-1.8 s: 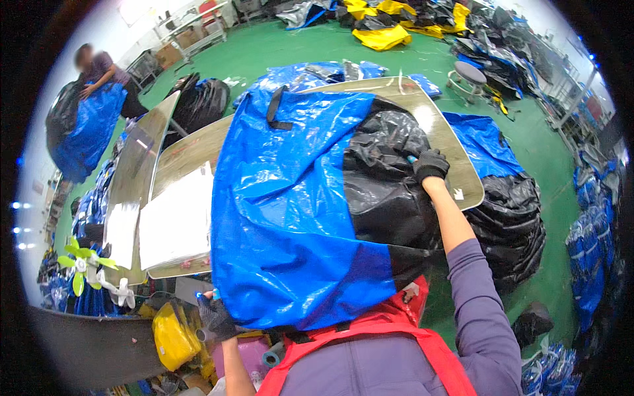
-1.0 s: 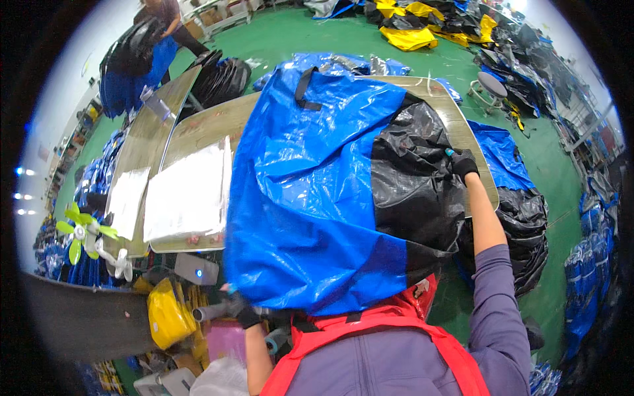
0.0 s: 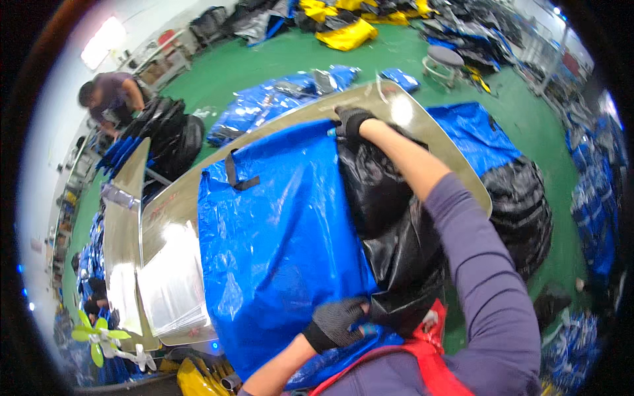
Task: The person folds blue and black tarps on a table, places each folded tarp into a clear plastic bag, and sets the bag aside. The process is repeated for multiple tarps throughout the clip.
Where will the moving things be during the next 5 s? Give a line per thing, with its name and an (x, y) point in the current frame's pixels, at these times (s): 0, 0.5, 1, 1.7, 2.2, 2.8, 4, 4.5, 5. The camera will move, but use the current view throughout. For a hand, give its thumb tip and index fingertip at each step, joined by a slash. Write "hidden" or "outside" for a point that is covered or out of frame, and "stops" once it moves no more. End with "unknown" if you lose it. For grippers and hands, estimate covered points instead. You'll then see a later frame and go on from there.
blue and black tarp bag: (312, 247) (322, 247) (331, 263) (330, 229) (315, 217) (318, 209) (335, 253) (338, 266) (341, 262)
left hand: (366, 333)/(371, 306) (392, 250)/(392, 209) (353, 242)/(352, 216) (214, 184)/(209, 182) (181, 170)/(176, 161) (184, 123)/(185, 120) (226, 226)/(218, 216) (284, 254)/(273, 223) (345, 228)/(343, 202)
right hand: (331, 128)/(335, 110) (425, 268)/(430, 266) (382, 207)/(377, 172) (394, 186)/(393, 157) (384, 174)/(382, 155) (367, 176)/(351, 155) (395, 218)/(381, 215) (372, 195)/(362, 165) (436, 275)/(425, 240)

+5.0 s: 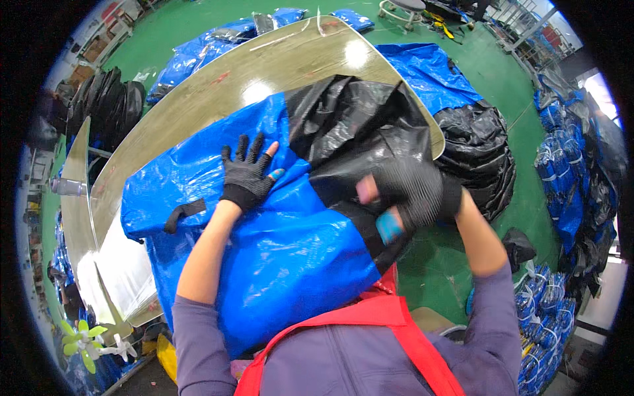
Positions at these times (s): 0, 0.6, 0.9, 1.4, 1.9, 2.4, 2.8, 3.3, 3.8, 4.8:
blue and black tarp bag: (277, 208) (297, 198) (291, 170) (270, 163) (275, 161) (268, 160) (265, 161) (266, 156) (257, 165) (270, 202)
left hand: (279, 171)/(274, 144) (352, 171)/(349, 132) (363, 203)/(374, 176) (326, 192)/(337, 165) (352, 189)/(354, 154) (195, 282)/(200, 269) (175, 267)/(177, 265) (223, 225)/(198, 199) (228, 193)/(209, 176) (201, 242)/(182, 221)
right hand: (377, 219)/(363, 179) (394, 250)/(380, 241) (350, 198)/(354, 190) (418, 134)/(417, 132) (416, 203)/(428, 148) (348, 147)/(355, 138) (352, 142)/(371, 134) (338, 147)/(362, 133) (283, 95)/(274, 71) (297, 164)/(291, 124)

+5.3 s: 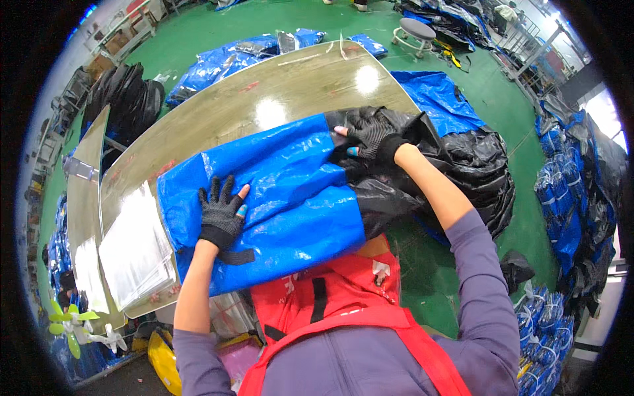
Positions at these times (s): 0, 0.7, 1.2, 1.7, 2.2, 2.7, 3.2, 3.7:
blue and black tarp bag: (297, 198) (293, 191) (291, 187) (306, 195) (304, 197) (305, 192) (272, 205) (275, 217)
left hand: (243, 207)/(246, 186) (308, 219)/(318, 196) (191, 255)/(183, 246) (224, 238)/(206, 214) (310, 222)/(287, 184) (365, 189)/(346, 153) (345, 176)/(338, 152) (289, 217)/(281, 188)
right hand: (344, 156)/(334, 127) (309, 154)/(317, 146) (313, 150)/(324, 141) (314, 160)/(326, 151) (369, 144)/(381, 129) (430, 159)/(427, 154) (335, 186)/(332, 163) (287, 202)/(291, 159)

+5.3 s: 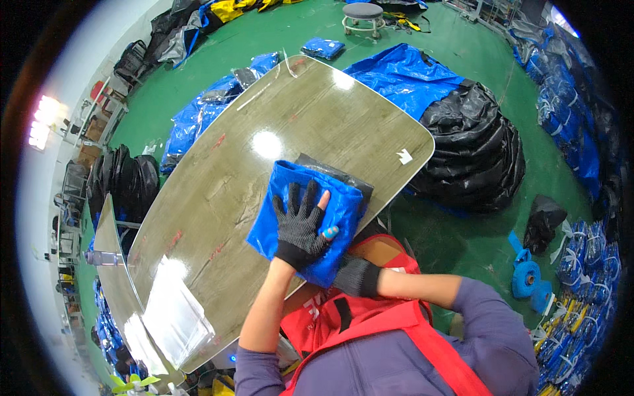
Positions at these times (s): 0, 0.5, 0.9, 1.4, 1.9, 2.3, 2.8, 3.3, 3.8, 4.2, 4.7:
blue and black tarp bag: (309, 218) (316, 226) (318, 249) (292, 212) (278, 218) (325, 263) (311, 300) (315, 302) (320, 304) (326, 298) (329, 296)
clear plastic bag: (176, 317) (176, 317) (176, 317) (168, 324) (191, 282) (222, 252) (230, 260) (246, 240) (260, 247) (272, 241) (289, 250)
left hand: (342, 226)/(330, 189) (309, 190)/(302, 162) (261, 235)/(283, 209) (188, 281)/(185, 281) (236, 256)/(235, 255) (264, 249)/(262, 244) (275, 289)/(268, 278) (256, 293)/(248, 284) (280, 305)/(275, 291) (305, 330)/(293, 313) (295, 338)/(295, 323)
right hand: (310, 276)/(293, 258) (333, 216)/(323, 183) (356, 225)/(344, 203) (318, 203)/(319, 190) (320, 213)/(315, 196) (352, 263)/(349, 238) (309, 228)/(311, 231) (322, 247)/(329, 246) (337, 251)/(332, 236) (363, 298)/(359, 276) (369, 315)/(365, 286)

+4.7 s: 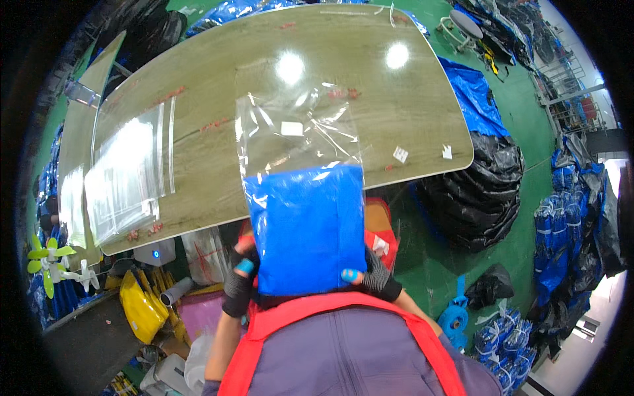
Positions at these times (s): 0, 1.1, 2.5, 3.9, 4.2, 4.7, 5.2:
blue and black tarp bag: (307, 233) (320, 236) (326, 232) (298, 238) (300, 234) (316, 211) (320, 174)
clear plastic bag: (300, 163) (321, 201) (349, 263) (299, 279) (302, 298) (316, 299) (399, 327)
left hand: (249, 262)/(253, 245) (283, 253)/(275, 222) (257, 221)/(260, 194) (238, 194)/(243, 192) (234, 163)/(238, 171) (248, 119)/(266, 95) (278, 150)/(256, 107)
right hand: (342, 273)/(344, 241) (349, 241)/(338, 219) (391, 140)/(355, 133) (339, 176)/(339, 172) (346, 145)/(349, 146) (402, 135)/(380, 116) (362, 148)/(370, 95)

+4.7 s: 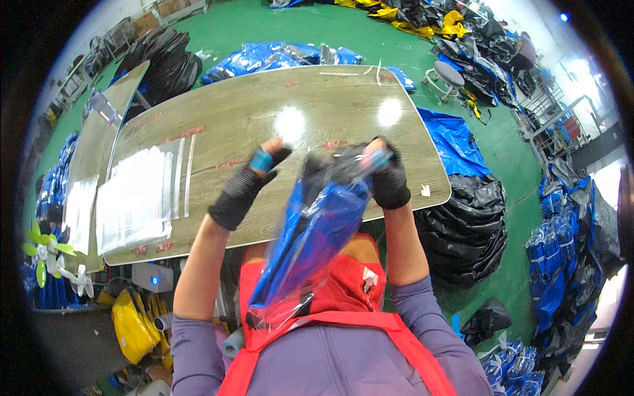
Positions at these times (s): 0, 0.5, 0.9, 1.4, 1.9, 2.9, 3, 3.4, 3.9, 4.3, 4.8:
blue and black tarp bag: (312, 228) (316, 203) (322, 194) (311, 163) (291, 247) (290, 245) (291, 244) (289, 249) (263, 264) (291, 55) hidden
clear plastic bag: (312, 233) (315, 197) (322, 181) (313, 145) (290, 234) (290, 233) (291, 234) (289, 244) (260, 257) (288, 54) hidden
blue and black tarp bag: (468, 176) (468, 176) (468, 176) (468, 176) (468, 176) (468, 176) (468, 176) (468, 176) (468, 176) (467, 159) (373, 120)
thin adhesive liner strip: hidden hidden hidden hidden hidden (388, 124) (373, 130) (315, 154) (315, 154) (315, 154) hidden
left hand: (264, 156)/(277, 141) (284, 184)/(268, 150) (244, 150)/(260, 144) (175, 102)/(192, 101) (223, 160)/(240, 157) (221, 160)/(232, 165) (217, 161)/(232, 167) (216, 247)/(229, 236) (225, 218)/(219, 208) (222, 115)/(240, 114) (243, 111)/(264, 118)
right hand: (375, 167)/(360, 156) (347, 179)/(354, 142) (375, 142)/(359, 139) (397, 121)/(388, 118) (338, 151)/(336, 150) (367, 125)/(363, 124) (345, 152)/(337, 148) (364, 242)/(353, 231) (447, 199)/(455, 189) (476, 155)/(477, 162) (423, 275)/(417, 263)

